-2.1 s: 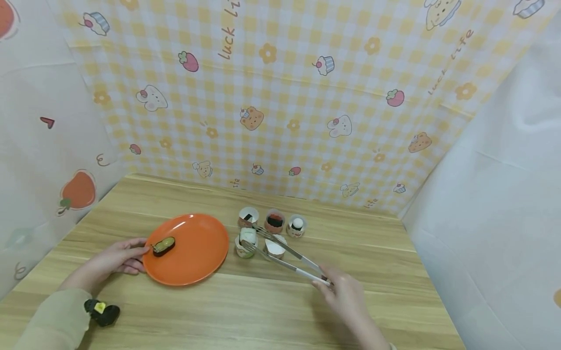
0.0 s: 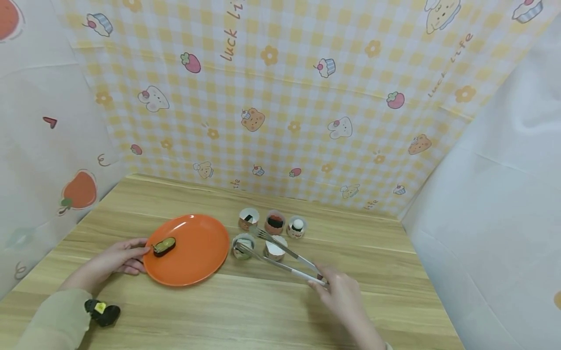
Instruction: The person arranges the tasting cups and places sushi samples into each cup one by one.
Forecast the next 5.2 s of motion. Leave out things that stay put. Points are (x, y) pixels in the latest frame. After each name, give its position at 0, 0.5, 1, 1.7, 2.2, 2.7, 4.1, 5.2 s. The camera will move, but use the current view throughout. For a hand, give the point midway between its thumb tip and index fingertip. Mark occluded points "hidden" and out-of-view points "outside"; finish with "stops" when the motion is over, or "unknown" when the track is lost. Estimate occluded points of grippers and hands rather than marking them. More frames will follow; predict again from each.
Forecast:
metal tongs with white grips: (286, 260) (281, 258) (268, 252) (246, 256) (234, 259) (226, 258) (209, 250) (206, 249)
right hand: (307, 275) (302, 273) (291, 270) (270, 269) (258, 270) (249, 268) (234, 258) (233, 258)

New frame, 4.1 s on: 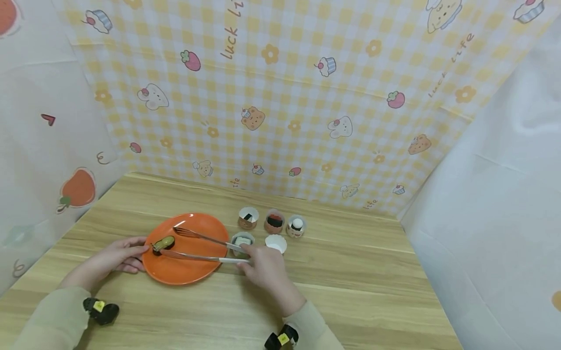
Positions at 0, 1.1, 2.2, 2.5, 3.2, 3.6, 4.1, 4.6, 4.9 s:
metal tongs with white grips: (209, 249) (206, 248) (212, 251) (214, 251) (219, 252) stops
right hand: (233, 257) (232, 257) (237, 260) (239, 261) (244, 261) stops

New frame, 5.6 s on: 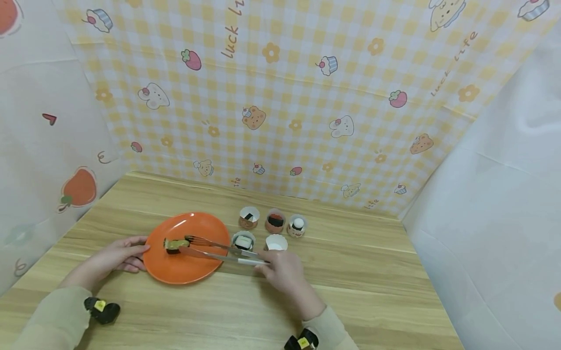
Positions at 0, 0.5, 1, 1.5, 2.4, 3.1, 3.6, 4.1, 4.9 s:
metal tongs with white grips: (225, 252) (233, 250) (241, 248) (253, 246) (282, 247) (302, 250) (316, 254) (321, 256) (326, 263)
yellow-topped seaweed sushi: (176, 245) (182, 242) (187, 237) (199, 233) (230, 228) (250, 227) (264, 227) (272, 229) (277, 236)
right hand: (250, 263) (259, 262) (268, 260) (280, 260) (307, 263) (326, 268) (339, 272) (345, 276) (350, 284)

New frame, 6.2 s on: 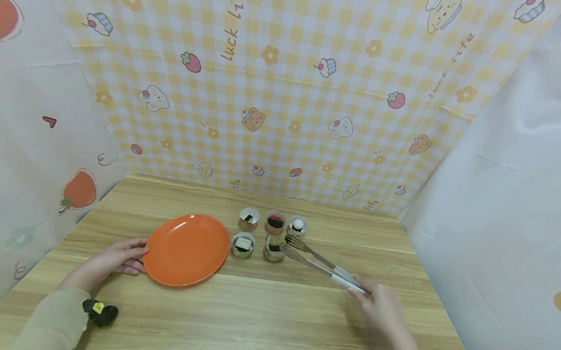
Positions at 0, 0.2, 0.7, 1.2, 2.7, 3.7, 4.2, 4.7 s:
metal tongs with white grips: (326, 265) (326, 263) (325, 265) (328, 266) (362, 252) stops
right hand: (348, 285) (349, 284) (349, 287) (350, 288) (376, 279) (380, 281) (375, 280) (373, 281)

